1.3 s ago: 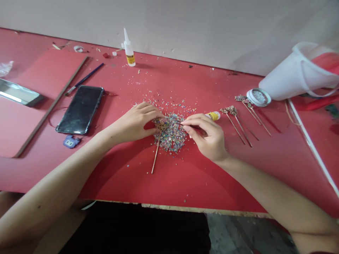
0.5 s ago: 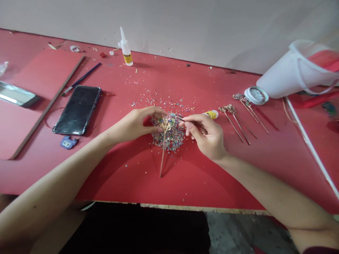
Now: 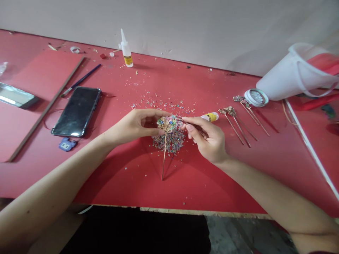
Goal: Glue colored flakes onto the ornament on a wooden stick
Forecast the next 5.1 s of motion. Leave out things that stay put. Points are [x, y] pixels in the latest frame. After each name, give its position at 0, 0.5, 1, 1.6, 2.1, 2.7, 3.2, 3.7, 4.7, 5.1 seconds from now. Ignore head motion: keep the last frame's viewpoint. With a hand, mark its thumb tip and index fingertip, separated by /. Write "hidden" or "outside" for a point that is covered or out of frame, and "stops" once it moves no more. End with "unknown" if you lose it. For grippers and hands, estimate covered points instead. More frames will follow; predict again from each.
small metal tweezers: [188, 124] [185, 126] [184, 126] [187, 130] [186, 131] [183, 130] stops
right hand: [188, 128]/[183, 120] [185, 130]/[185, 126] [186, 130]/[181, 125] [187, 133]/[184, 129] [186, 135]/[186, 130] [186, 135]/[181, 131] stops

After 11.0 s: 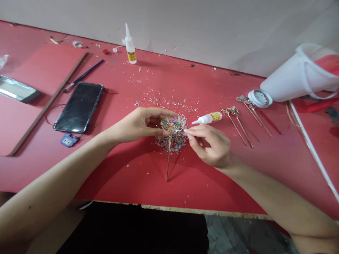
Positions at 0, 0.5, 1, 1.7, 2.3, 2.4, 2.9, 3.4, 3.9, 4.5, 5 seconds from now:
gold hair stick with colorful ornament: [171, 135] [171, 136] [171, 136] [165, 128] [165, 127] [164, 128] [167, 131] [166, 128] [162, 123] [157, 106] [168, 122]
small metal tweezers: [187, 132] [186, 132] [186, 132] [200, 122] [197, 126] [194, 128] [193, 130] [196, 128] [196, 122] [196, 136] [217, 121]
left hand: [168, 135]/[176, 116] [168, 137]/[177, 117] [168, 137]/[177, 117] [165, 129]/[170, 111] [163, 129]/[169, 111] [163, 129]/[169, 112] [165, 133]/[173, 116] [165, 127]/[173, 111] [161, 126]/[167, 106] [159, 111]/[155, 93] [156, 104]/[172, 119]
right hand: [190, 137]/[185, 134] [190, 138]/[184, 133] [190, 137]/[184, 133] [198, 125]/[195, 123] [192, 129]/[189, 129] [190, 130]/[189, 131] [188, 132]/[186, 129] [191, 128]/[190, 129] [192, 127]/[189, 125] [187, 137]/[184, 140] [211, 120]/[205, 130]

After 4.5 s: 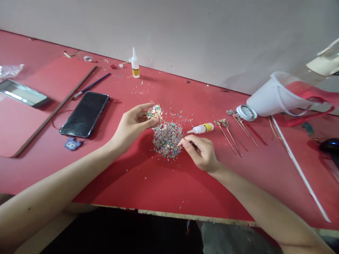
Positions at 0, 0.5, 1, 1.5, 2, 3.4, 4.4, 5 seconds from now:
gold hair stick with colorful ornament: [157, 116] [166, 130] [170, 143] [166, 141] [161, 128] [152, 120] stops
small metal tweezers: [191, 144] [207, 131] [206, 129] [202, 126] [196, 126] [178, 146] [177, 149] [177, 146]
left hand: [159, 120]/[156, 105] [156, 114]/[170, 128] [166, 136]/[179, 147] [166, 134]/[178, 145] [160, 124]/[171, 128] [152, 114]/[159, 117] stops
right hand: [182, 144]/[180, 147] [202, 130]/[198, 139] [204, 127]/[202, 138] [205, 125]/[197, 128] [197, 128]/[186, 123] [176, 147]/[172, 145] [172, 149]/[168, 148] [173, 145]/[169, 144]

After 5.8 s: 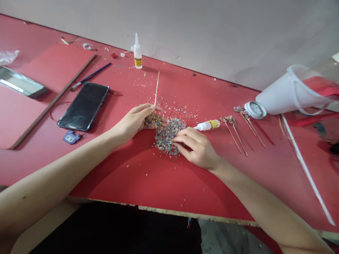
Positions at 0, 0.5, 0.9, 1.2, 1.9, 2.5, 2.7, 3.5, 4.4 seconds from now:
small metal tweezers: [182, 143] [186, 135] [185, 143] [185, 139] [184, 139] [185, 140] [185, 140] [184, 140] [188, 137]
right hand: [177, 142]/[173, 141] [183, 137]/[178, 134] [183, 145]/[178, 144] [183, 141]/[179, 139] [182, 140]/[178, 140] [182, 141]/[178, 140] [182, 142]/[178, 141] [182, 141]/[176, 140] [185, 139]/[181, 137]

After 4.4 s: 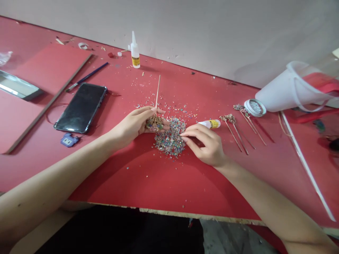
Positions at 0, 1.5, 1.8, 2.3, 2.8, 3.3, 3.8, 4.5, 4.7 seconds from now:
gold hair stick with colorful ornament: [156, 116] [166, 130] [165, 129] [166, 128] [162, 122] [151, 111] stops
small metal tweezers: [188, 137] [185, 139] [185, 139] [185, 138] [190, 134] [187, 132] [187, 132] [179, 146] [182, 137]
left hand: [157, 110]/[165, 112] [168, 125]/[177, 126] [168, 124]/[177, 126] [168, 124]/[177, 126] [163, 117]/[172, 120] [152, 105]/[161, 108] stops
right hand: [185, 139]/[181, 137] [186, 141]/[181, 138] [186, 141]/[182, 138] [185, 141]/[181, 137] [188, 137]/[184, 133] [184, 135]/[180, 132] [184, 136]/[181, 134] [179, 148]/[171, 146] [180, 142]/[174, 136]

